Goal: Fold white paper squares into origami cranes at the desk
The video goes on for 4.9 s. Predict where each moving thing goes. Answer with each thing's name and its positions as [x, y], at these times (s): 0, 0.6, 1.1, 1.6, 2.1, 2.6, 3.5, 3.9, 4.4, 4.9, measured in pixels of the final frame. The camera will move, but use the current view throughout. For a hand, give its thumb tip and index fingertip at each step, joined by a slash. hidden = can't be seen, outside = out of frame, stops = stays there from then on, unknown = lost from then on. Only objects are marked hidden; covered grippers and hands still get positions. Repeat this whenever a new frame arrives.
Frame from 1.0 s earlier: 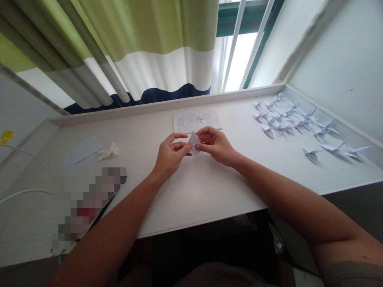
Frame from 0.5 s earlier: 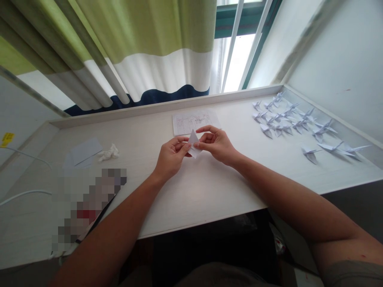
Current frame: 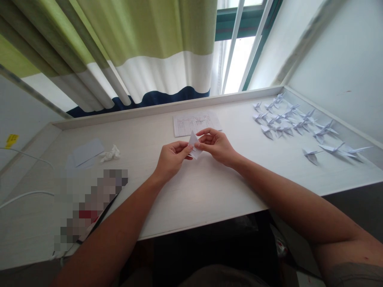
left hand: [197, 146]/[195, 146] [192, 141]/[191, 145] [195, 151]/[197, 147] [191, 147]/[190, 145] [191, 142]/[192, 147] [190, 148]/[195, 147] [195, 156]/[196, 141] [197, 146]/[191, 146] [194, 148]/[187, 140] [191, 150]/[193, 147]
right hand: [194, 145]/[197, 137] [193, 151]/[194, 142] [194, 144]/[200, 145] [194, 156]/[192, 158] [193, 154]/[190, 156] [195, 152]/[189, 153] [198, 142]/[198, 141] [196, 150]/[191, 142] [196, 147]/[192, 146] [195, 149]/[191, 145]

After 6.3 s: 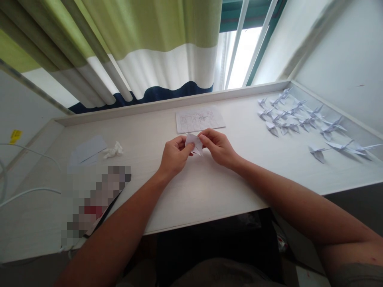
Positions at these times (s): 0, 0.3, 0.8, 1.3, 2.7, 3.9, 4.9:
partly folded white paper crane: [194, 143] [192, 140] [195, 143] [193, 141] [195, 138] [200, 143] [204, 137]
left hand: [198, 142]/[197, 142] [196, 142]/[191, 140] [193, 142]/[188, 142] [190, 142]/[191, 135] [196, 142]/[185, 139] [199, 140]/[199, 146] [202, 145]/[195, 145]
right hand: [199, 135]/[199, 142] [192, 146]/[196, 135] [198, 139]/[198, 137] [198, 148]/[195, 146] [199, 141]/[208, 136] [203, 136]/[204, 137] [206, 129]/[209, 129]

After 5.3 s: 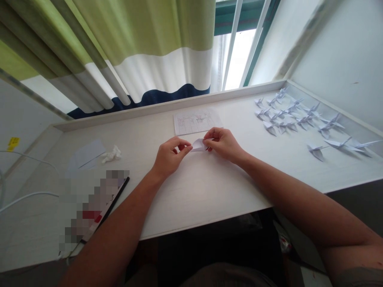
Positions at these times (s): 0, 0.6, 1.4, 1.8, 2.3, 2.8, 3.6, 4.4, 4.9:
partly folded white paper crane: [199, 145] [200, 151] [202, 151] [201, 151] [199, 142] [193, 148] [197, 148] [195, 152] [196, 156]
left hand: [193, 147]/[191, 148] [192, 153]/[193, 154] [192, 154]/[195, 155] [191, 152]/[193, 154] [199, 142]/[198, 142] [197, 144]/[198, 146] [200, 142]/[204, 150] [200, 144]/[204, 152] [199, 144]/[204, 157]
right hand: [203, 142]/[205, 141] [204, 154]/[204, 157] [208, 152]/[208, 154] [201, 154]/[199, 149] [201, 137]/[207, 140] [193, 145]/[194, 141] [195, 142]/[199, 139] [196, 144]/[199, 143] [195, 146]/[200, 145]

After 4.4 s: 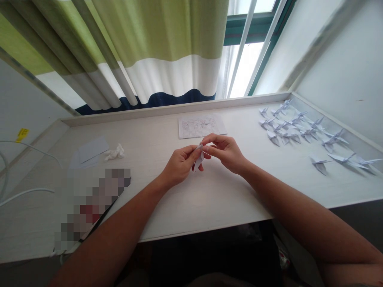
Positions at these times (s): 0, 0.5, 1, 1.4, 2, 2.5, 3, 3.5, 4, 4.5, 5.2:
left hand: [204, 148]/[207, 157] [204, 149]/[207, 162] [205, 151]/[208, 159] [205, 150]/[207, 159] [207, 150]/[208, 156] [208, 156]/[209, 158] [205, 150]/[208, 161] [205, 148]/[210, 157] [207, 151]/[207, 155] [198, 147]/[201, 152] [198, 146]/[202, 149]
right hand: [201, 148]/[203, 148] [200, 150]/[205, 149] [202, 148]/[203, 151] [200, 149]/[202, 150] [200, 149]/[201, 144] [198, 154]/[200, 143] [201, 151]/[204, 152] [201, 150]/[205, 149] [201, 150]/[201, 151] [197, 153]/[195, 149] [201, 151]/[190, 147]

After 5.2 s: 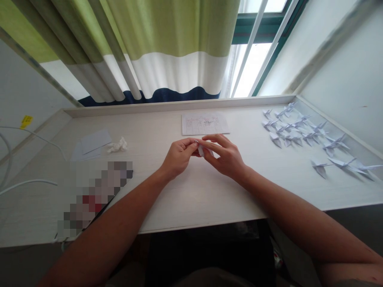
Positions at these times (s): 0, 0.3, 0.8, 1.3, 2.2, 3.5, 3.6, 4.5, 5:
partly folded white paper crane: [202, 150] [201, 149] [200, 148] [200, 147] [199, 149] [197, 151] [195, 154] [202, 146] [202, 144]
left hand: [202, 143]/[206, 146] [202, 143]/[205, 146] [201, 137]/[204, 144] [202, 137]/[204, 142] [198, 136]/[202, 143] [196, 133]/[200, 142] [196, 134]/[199, 143] [216, 153]/[210, 149] [214, 150]/[209, 148]
right hand: [205, 148]/[195, 144] [205, 150]/[193, 143] [204, 149]/[192, 141] [204, 151]/[193, 139] [203, 153]/[191, 141] [199, 147]/[197, 154] [196, 150]/[196, 158] [202, 142]/[212, 153] [205, 139]/[208, 153]

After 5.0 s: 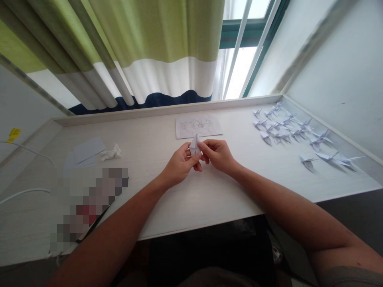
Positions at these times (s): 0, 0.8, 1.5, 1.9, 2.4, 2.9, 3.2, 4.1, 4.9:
partly folded white paper crane: [195, 147] [194, 148] [196, 150] [195, 149] [202, 148] [201, 151] [200, 152] [200, 154] [198, 148]
left hand: [206, 152]/[202, 150] [205, 150]/[204, 150] [200, 143]/[198, 154] [196, 141]/[195, 155] [204, 149]/[201, 156] [203, 149]/[200, 153] [203, 148]/[199, 153] [202, 153]/[201, 155] [206, 156]/[203, 154]
right hand: [197, 142]/[201, 155] [196, 144]/[201, 150] [197, 145]/[203, 149] [193, 150]/[202, 155] [202, 139]/[206, 147] [201, 139]/[204, 148] [201, 142]/[202, 137] [204, 147]/[197, 145] [195, 148]/[197, 152]

